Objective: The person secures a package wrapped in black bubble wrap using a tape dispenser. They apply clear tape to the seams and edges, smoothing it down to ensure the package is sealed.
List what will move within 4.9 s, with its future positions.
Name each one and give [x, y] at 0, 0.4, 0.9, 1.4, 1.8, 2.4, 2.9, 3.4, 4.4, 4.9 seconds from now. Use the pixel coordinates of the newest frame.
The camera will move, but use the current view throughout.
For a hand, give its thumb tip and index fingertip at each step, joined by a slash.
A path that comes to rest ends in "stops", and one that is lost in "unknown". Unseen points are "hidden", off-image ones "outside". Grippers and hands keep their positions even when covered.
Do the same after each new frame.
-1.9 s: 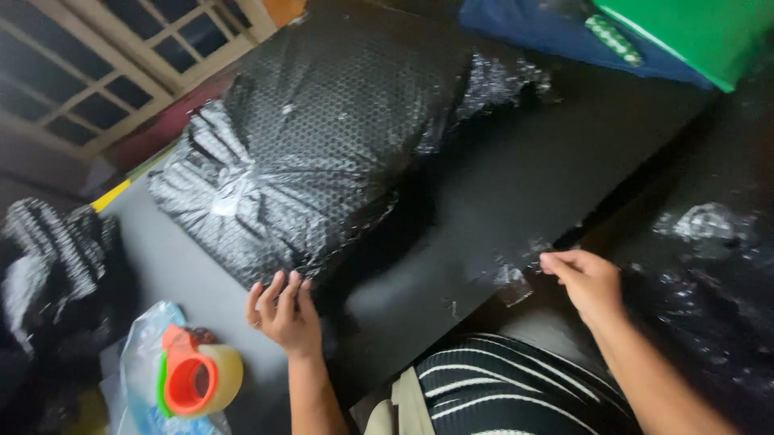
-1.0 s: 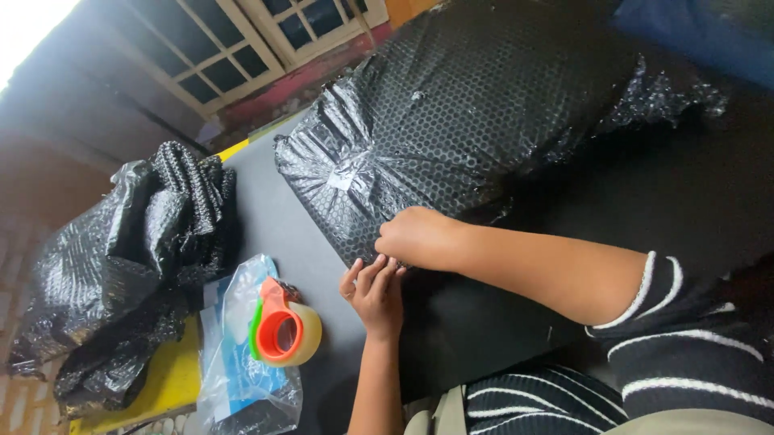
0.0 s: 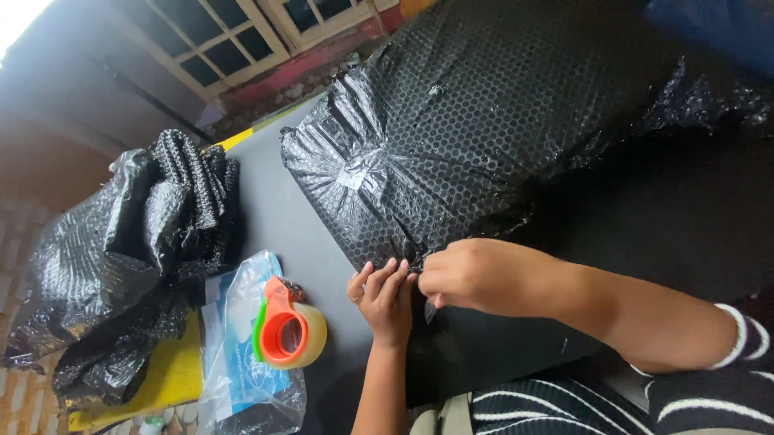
package wrapped in black bubble wrap: [466, 121] [469, 121] [466, 121] [466, 119] [462, 119] [462, 121] [452, 132] [438, 134] [444, 133] [445, 137]
left hand: [412, 272]/[405, 266] [407, 272]/[403, 268] [410, 267]/[406, 269] [408, 268]/[405, 270] [415, 275]/[393, 265] [416, 273]/[403, 255] [355, 272]/[326, 243] [554, 283]/[577, 266] [563, 247]/[567, 240] [570, 251]/[567, 248]
right hand: [422, 296]/[439, 291] [402, 268]/[413, 262] [420, 271]/[424, 271] [419, 264]/[407, 257] [414, 258]/[402, 253] [589, 192]/[580, 192] [626, 183]/[650, 159] [647, 261]/[666, 252] [599, 245]/[575, 229] [594, 265]/[589, 248]

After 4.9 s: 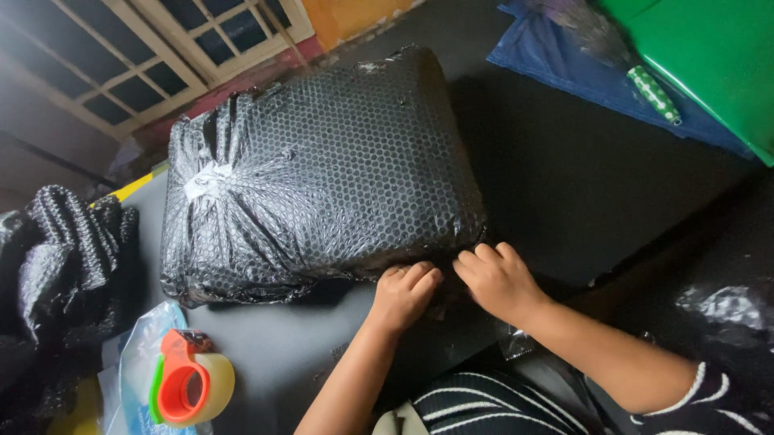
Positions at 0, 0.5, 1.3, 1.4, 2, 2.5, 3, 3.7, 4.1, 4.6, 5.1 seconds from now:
package wrapped in black bubble wrap: [324, 179] [325, 180] [325, 182] [326, 183] [321, 183] [320, 182] [318, 182] [317, 186] [313, 190] [308, 191] [307, 193]
strip of clear tape: [516, 343] [516, 343] [516, 343] [516, 343] [516, 343] [516, 343] [516, 343] [500, 346] [445, 376] hidden hidden
left hand: [438, 278]/[438, 275] [436, 273]/[440, 267] [432, 268]/[433, 267] [426, 268]/[430, 263] [420, 265]/[424, 261] [431, 269]/[440, 263] [424, 265]/[440, 256] [423, 264]/[443, 256] [426, 262]/[441, 253] [429, 262]/[432, 256] [427, 270]/[436, 262]
right hand: [470, 285]/[461, 271] [455, 268]/[455, 264] [450, 243]/[468, 241] [456, 240]/[489, 231] [470, 259]/[491, 234] [444, 241]/[483, 235] [443, 245]/[481, 242] [517, 353]/[517, 348] [455, 378]/[461, 382] [442, 250]/[444, 263] [391, 261]/[405, 263]

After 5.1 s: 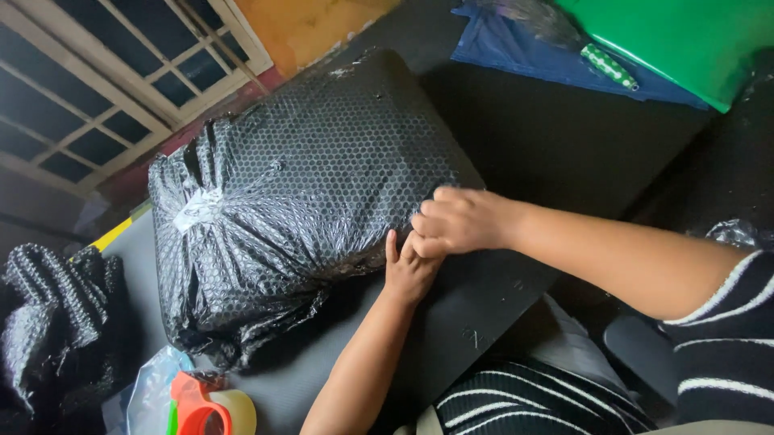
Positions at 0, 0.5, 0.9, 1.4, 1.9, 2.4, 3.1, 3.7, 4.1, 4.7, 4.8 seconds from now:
package wrapped in black bubble wrap: [312, 196] [313, 192] [317, 188] [321, 188] [335, 180] [343, 179] [349, 170] [347, 171] [341, 173] [342, 169] [343, 167]
left hand: [439, 252]/[446, 241] [442, 253]/[452, 235] [443, 248]/[448, 229] [443, 253]/[447, 232] [239, 376]/[214, 367] [250, 373]/[246, 352] [338, 368]/[327, 363] [324, 355]/[329, 331] [308, 350]/[312, 359] [341, 343]/[326, 330] [336, 335]/[317, 329]
right hand: [413, 237]/[426, 236] [436, 211]/[436, 200] [453, 217]/[461, 182] [459, 208]/[459, 182] [464, 176]/[462, 130] [378, 336]/[355, 319] [361, 342]/[362, 341] [356, 355]/[362, 355] [352, 351]/[352, 351] [313, 340]/[315, 337] [308, 335]/[308, 330]

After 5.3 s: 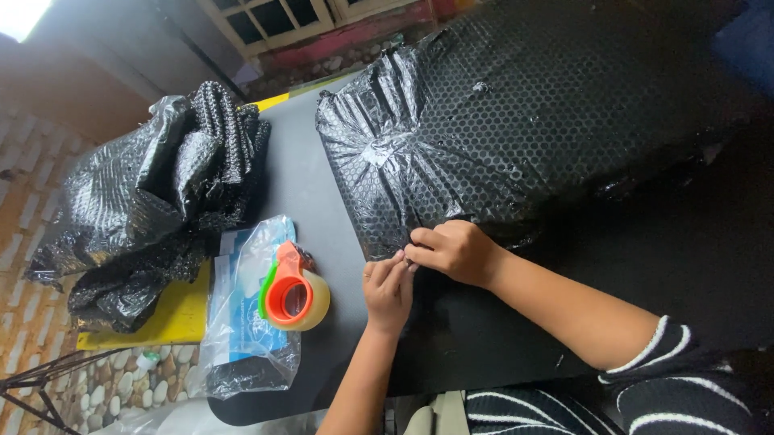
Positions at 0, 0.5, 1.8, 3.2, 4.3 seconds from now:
left hand: [412, 258]/[409, 257] [415, 257]/[405, 249] [410, 253]/[406, 240] [442, 263]/[425, 237] [441, 244]/[449, 245]
right hand: [413, 247]/[412, 251] [409, 240]/[419, 220] [423, 254]/[408, 234] [470, 254]/[462, 243] [459, 259]/[456, 242]

